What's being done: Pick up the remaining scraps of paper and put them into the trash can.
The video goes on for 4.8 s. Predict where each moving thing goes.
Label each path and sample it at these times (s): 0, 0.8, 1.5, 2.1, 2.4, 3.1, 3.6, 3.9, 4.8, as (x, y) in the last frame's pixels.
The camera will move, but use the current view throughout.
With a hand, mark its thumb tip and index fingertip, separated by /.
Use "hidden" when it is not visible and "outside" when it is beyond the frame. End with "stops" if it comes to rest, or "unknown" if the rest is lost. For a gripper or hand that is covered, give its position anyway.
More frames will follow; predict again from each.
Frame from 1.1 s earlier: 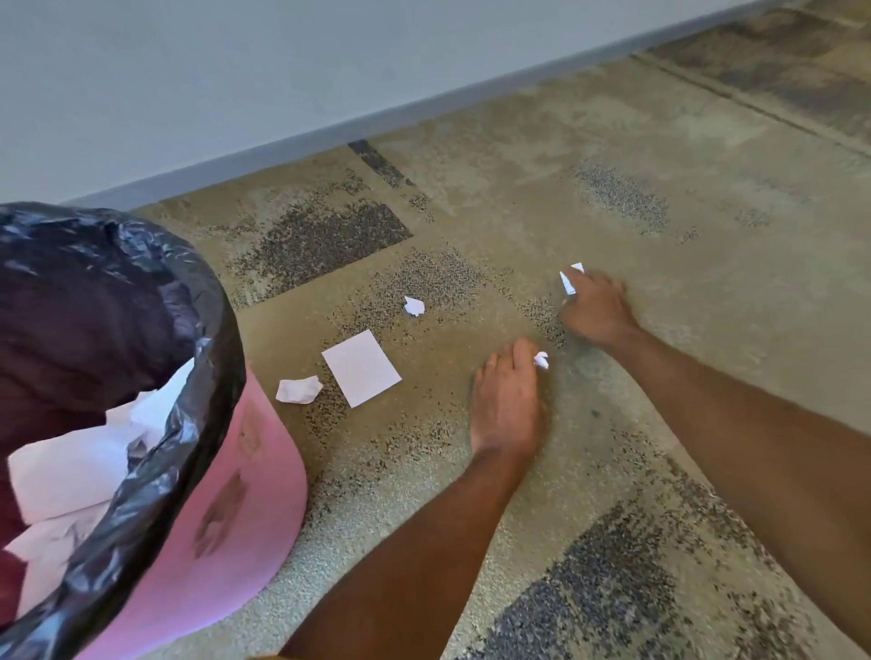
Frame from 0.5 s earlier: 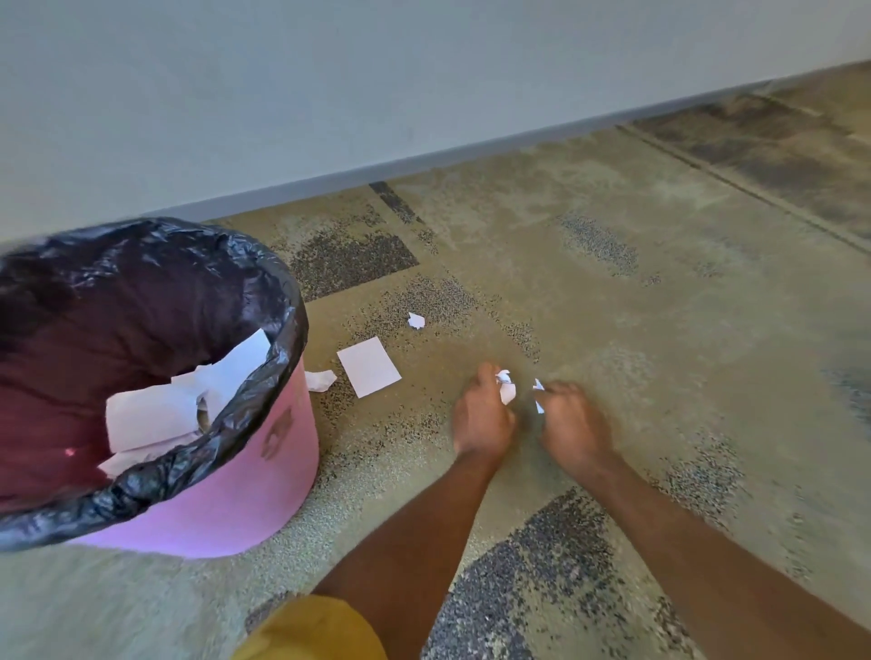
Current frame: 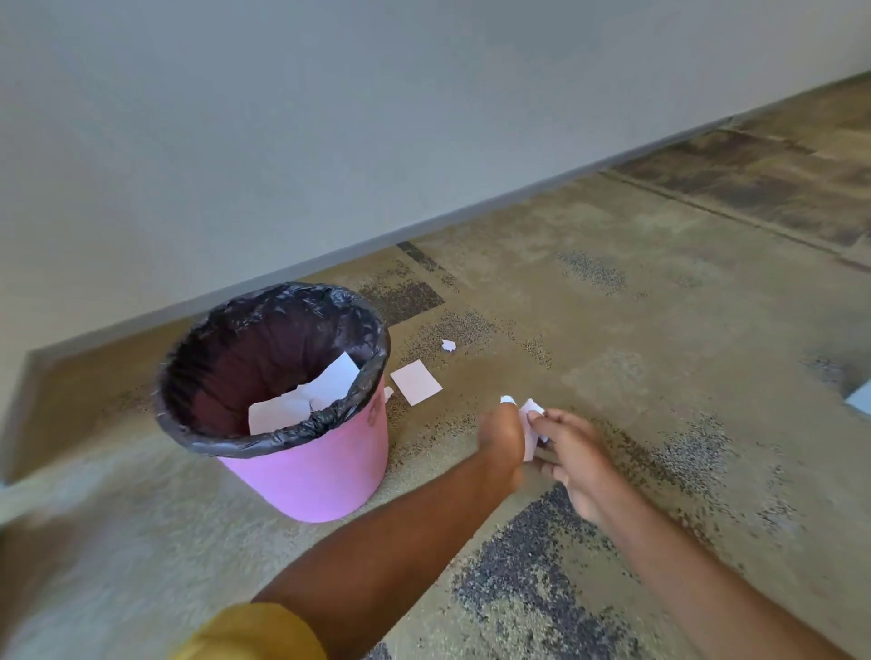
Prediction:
flat square of white paper: (415, 382) (415, 382) (415, 382) (415, 382) (415, 382) (436, 387) (437, 389) (438, 389) (475, 404)
crumpled white paper scrap: (508, 401) (284, 299) hidden hidden hidden hidden hidden hidden hidden
white paper piece: (529, 427) (325, 334) hidden hidden hidden hidden hidden hidden hidden
left hand: (514, 414)/(530, 419) (293, 319)/(309, 315) (267, 293)/(286, 305) (465, 374)/(474, 375) (445, 373)/(417, 362) (432, 380)/(420, 370) (437, 395)/(425, 358) (435, 392)/(424, 356) (466, 391)/(476, 400)
right hand: (533, 422)/(524, 425) (316, 320)/(329, 308) (357, 323)/(350, 309) (474, 434)/(466, 439) (490, 448)/(478, 440) (489, 453)/(476, 438) (448, 363)/(439, 335) (449, 368)/(442, 361) (484, 406)/(480, 397)

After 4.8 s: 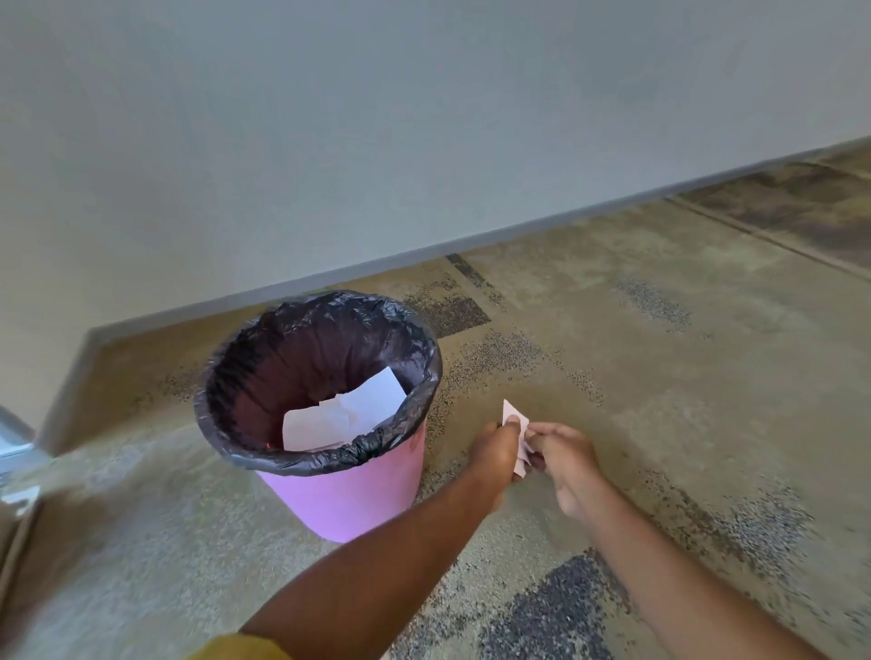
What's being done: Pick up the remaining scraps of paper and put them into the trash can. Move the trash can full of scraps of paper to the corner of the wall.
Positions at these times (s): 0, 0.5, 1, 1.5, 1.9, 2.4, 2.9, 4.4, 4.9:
pink trash can with black liner: (327, 411) (327, 411) (327, 411) (327, 411) (327, 411) (333, 381) (238, 206) (57, 230) (58, 236)
flat square of white paper: (516, 435) (503, 287) (359, 310) (372, 365) (380, 400) stops
left hand: (512, 424)/(522, 434) (476, 279)/(525, 325) (336, 321)/(356, 340) (300, 317)/(306, 333) (306, 319)/(306, 340) (284, 315)/(295, 312) (32, 211)/(47, 252) (28, 244)/outside (50, 238)/(22, 243)
right hand: (530, 442)/(526, 432) (515, 317)/(499, 316) (361, 375)/(327, 365) (341, 363)/(323, 335) (406, 350)/(427, 328) (418, 396)/(415, 396) (341, 235)/(356, 246) (117, 241)/(125, 242) (127, 247)/(130, 241)

